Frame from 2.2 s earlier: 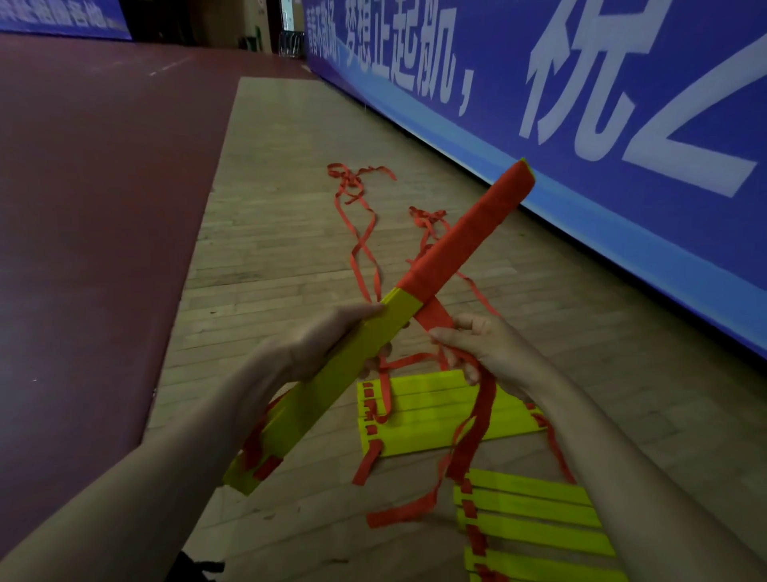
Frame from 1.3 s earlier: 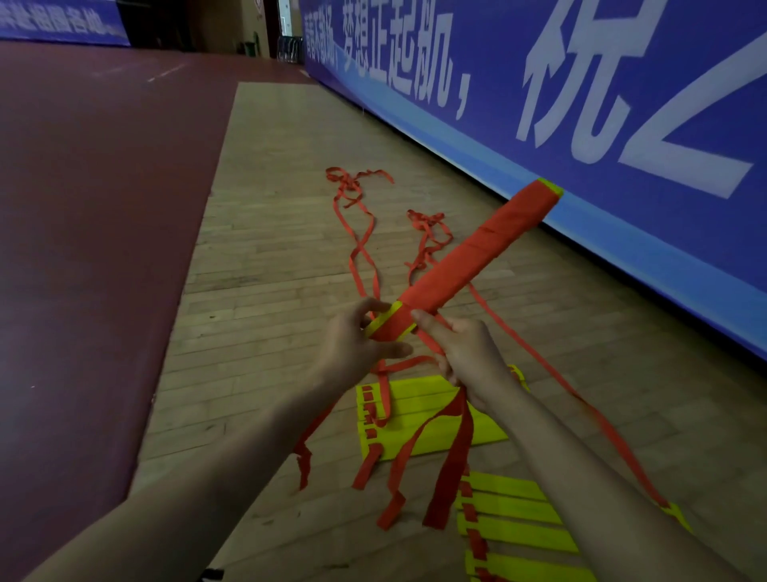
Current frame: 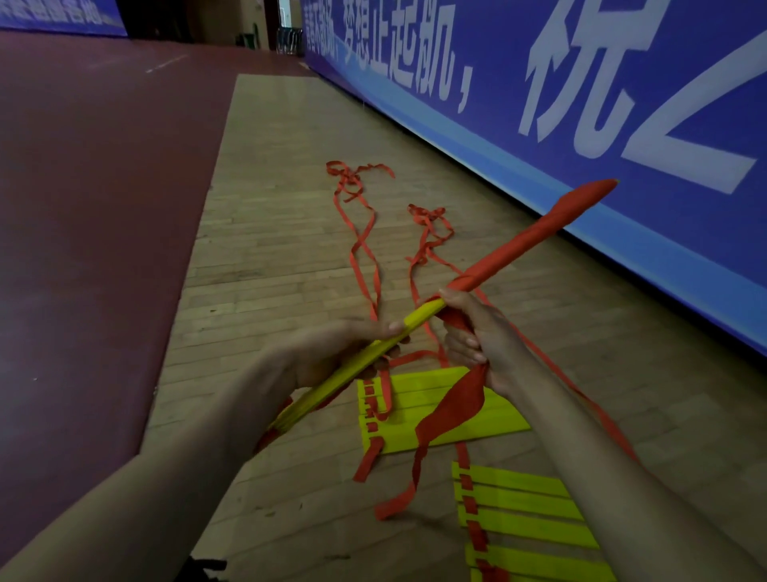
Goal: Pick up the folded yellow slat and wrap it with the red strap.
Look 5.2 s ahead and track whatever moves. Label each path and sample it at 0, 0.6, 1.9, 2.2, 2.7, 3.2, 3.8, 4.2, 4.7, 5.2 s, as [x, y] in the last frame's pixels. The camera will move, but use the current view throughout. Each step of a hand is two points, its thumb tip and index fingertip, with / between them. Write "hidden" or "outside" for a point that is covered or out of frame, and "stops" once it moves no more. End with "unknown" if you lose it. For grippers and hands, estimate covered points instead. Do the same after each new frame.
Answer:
yellow slat bundle wrapped in red strap: [437, 306] [424, 309] [462, 297] [447, 302] [449, 293] [431, 285] [420, 289] [415, 286] [411, 287] [418, 311]
left hand: [408, 335]/[408, 345] [409, 348]/[403, 328] [433, 343]/[434, 305] [430, 341]/[423, 336] [420, 340]/[420, 330] [399, 334]/[396, 321] [396, 328]/[393, 317] [392, 325]/[387, 314] [383, 328]/[376, 320] [385, 330]/[402, 298]
right hand: [439, 289]/[447, 319] [434, 330]/[428, 342] [444, 292]/[449, 321] [448, 287]/[449, 305] [445, 289]/[445, 306] [439, 322]/[436, 328] [437, 324]/[437, 332] [422, 340]/[423, 346] [430, 333]/[430, 350] [415, 324]/[411, 351]

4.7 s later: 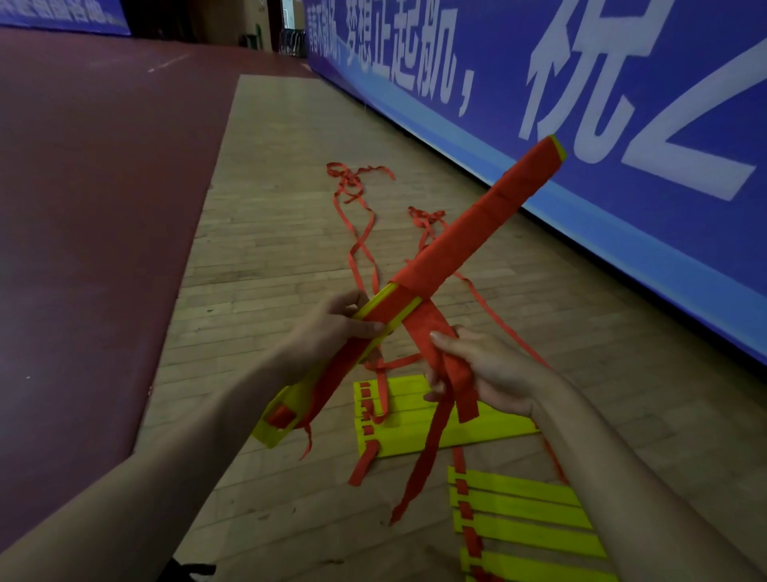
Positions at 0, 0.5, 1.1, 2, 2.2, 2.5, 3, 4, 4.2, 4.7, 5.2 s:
yellow slat bundle wrapped in red strap: [407, 290] [414, 314] [432, 298] [426, 297] [426, 300] [453, 285] [472, 294] [464, 288] [483, 297] [469, 288] [436, 289]
left hand: [379, 331]/[371, 323] [381, 333]/[398, 300] [414, 361]/[416, 300] [389, 352]/[393, 292] [392, 343]/[401, 288] [393, 326]/[403, 300] [421, 329]/[412, 314] [404, 332]/[401, 310] [417, 343]/[424, 308] [402, 352]/[404, 352] [393, 360]/[399, 354]
right hand: [426, 337]/[425, 354] [410, 328]/[407, 354] [426, 308]/[423, 332] [419, 314]/[417, 356] [426, 309]/[421, 347] [435, 293]/[427, 332] [437, 297]/[437, 324] [433, 295]/[423, 331] [434, 296]/[430, 335] [433, 300]/[430, 322] [424, 321]/[420, 341]

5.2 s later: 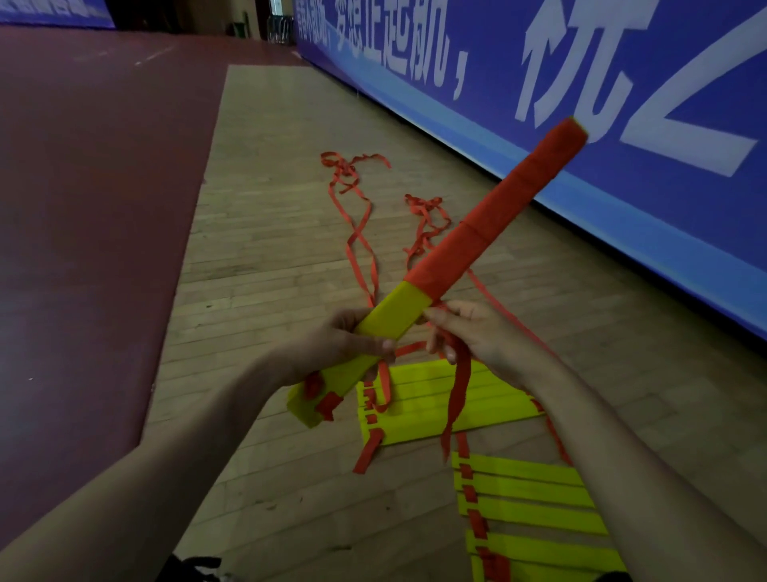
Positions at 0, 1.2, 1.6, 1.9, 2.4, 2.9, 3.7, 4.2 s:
yellow slat bundle wrapped in red strap: [434, 276] [473, 257] [477, 262] [478, 286] [472, 288] [478, 282] [450, 290] [422, 296]
left hand: [392, 349]/[398, 343] [412, 333]/[418, 338] [404, 349]/[409, 312] [415, 373]/[410, 309] [391, 327]/[419, 401] [376, 321]/[366, 294] [422, 333]/[430, 354] [405, 315]/[401, 340]
right hand: [423, 309]/[419, 328] [438, 286]/[436, 299] [439, 282]/[444, 296] [454, 288]/[465, 297] [450, 293]/[459, 306] [452, 292]/[462, 307] [430, 303]/[438, 324] [428, 325]/[420, 342]

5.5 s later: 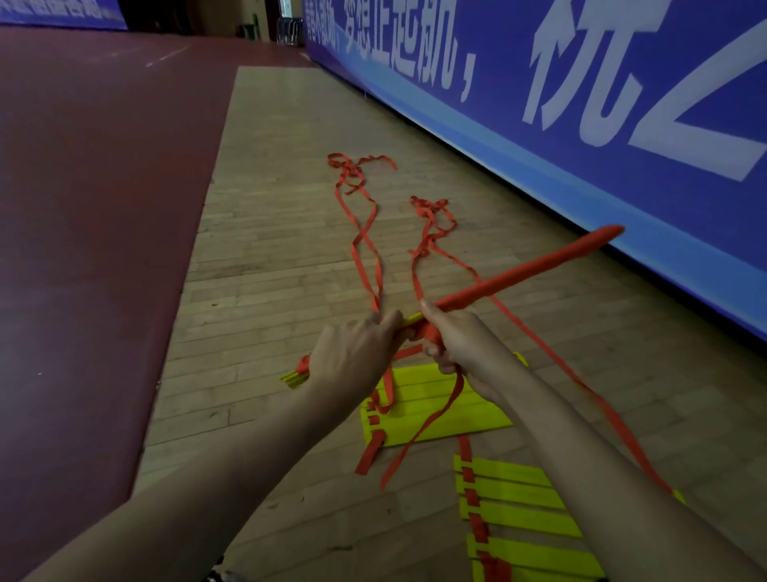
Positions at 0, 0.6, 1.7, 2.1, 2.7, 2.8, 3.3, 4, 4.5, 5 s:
yellow slat bundle wrapped in red strap: [461, 300] [449, 279] [461, 278] [467, 260] [474, 245] [462, 255] [479, 249] [480, 244] [525, 294] [495, 267]
left hand: [413, 329]/[397, 318] [407, 341]/[403, 342] [421, 351]/[410, 305] [413, 320]/[413, 311] [411, 319]/[408, 350] [401, 305]/[405, 350] [409, 318]/[408, 318] [409, 332]/[390, 307] [393, 339]/[409, 309] [407, 327]/[402, 312]
right hand: [419, 301]/[416, 333] [420, 304]/[433, 331] [420, 307]/[428, 325] [429, 296]/[442, 308] [431, 295]/[428, 303] [434, 305]/[428, 312] [432, 305]/[426, 322] [433, 315]/[437, 329] [421, 282]/[420, 312] [423, 296]/[435, 311]

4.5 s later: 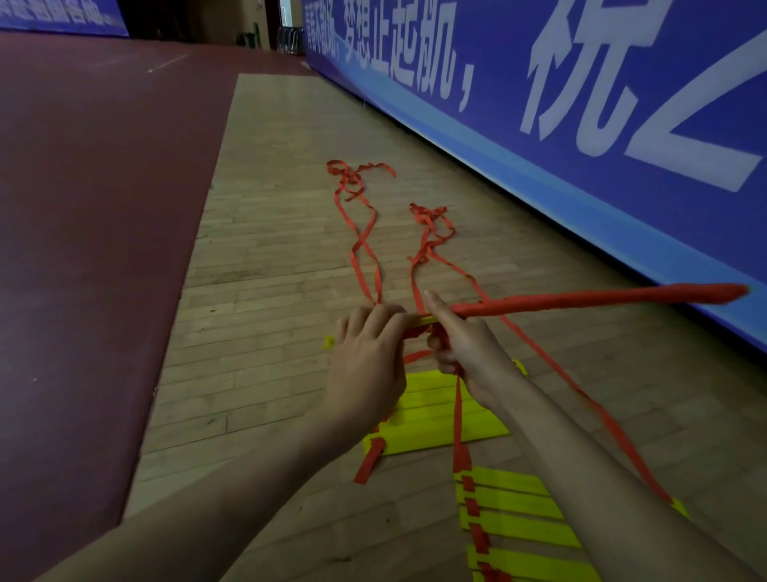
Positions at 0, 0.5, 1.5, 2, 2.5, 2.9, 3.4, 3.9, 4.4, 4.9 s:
yellow slat bundle wrapped in red strap: [527, 304] [499, 277] [503, 243] [508, 230] [500, 241] [491, 253] [481, 239] [500, 275] [448, 287] [318, 330]
left hand: [396, 347]/[412, 317] [410, 336]/[405, 320] [404, 326]/[408, 292] [416, 336]/[423, 336] [406, 343]/[413, 330] [426, 354]/[418, 309] [424, 348]/[413, 316] [391, 349]/[401, 315] [378, 367]/[375, 345] [291, 398]/[287, 388]
right hand: [424, 291]/[423, 321] [426, 305]/[439, 319] [433, 289]/[430, 316] [432, 305]/[443, 317] [436, 322]/[426, 330] [435, 319]/[423, 335] [441, 329]/[427, 318] [410, 306]/[409, 319] [397, 338]/[393, 332] [302, 374]/[300, 360]

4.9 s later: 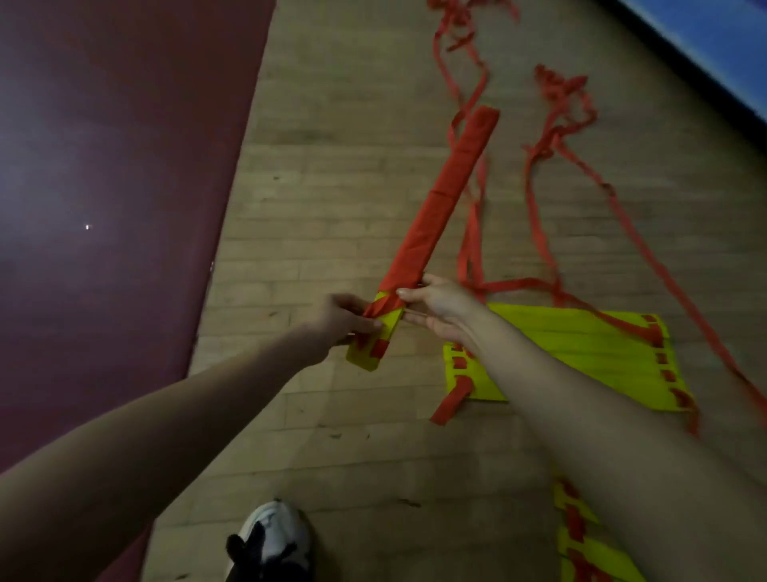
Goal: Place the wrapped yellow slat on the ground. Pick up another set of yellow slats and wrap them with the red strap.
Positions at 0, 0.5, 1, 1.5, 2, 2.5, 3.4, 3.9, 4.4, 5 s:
yellow slat bundle wrapped in red strap: [422, 240] [302, 317] [271, 330] stops
set of yellow slats with red straps: [563, 354] [563, 354] [563, 354] [563, 354] [563, 354] [548, 356] [483, 369] [472, 375] stops
left hand: [380, 332]/[376, 317] [295, 396]/[285, 385] [255, 415]/[243, 405] [325, 345]/[306, 340] [490, 375]/[489, 366] [470, 402]/[473, 370] [441, 346]/[442, 354] [435, 343]/[435, 350] [442, 349]/[430, 350] [434, 354]/[441, 350]
right hand: [397, 300]/[397, 283] [299, 366]/[294, 349] [263, 383]/[272, 376] [359, 356]/[365, 337] [547, 384]/[551, 365] [554, 401]/[545, 377] [439, 378]/[445, 357] [463, 380]/[466, 375] [470, 367]/[472, 369] [459, 371]/[461, 388]

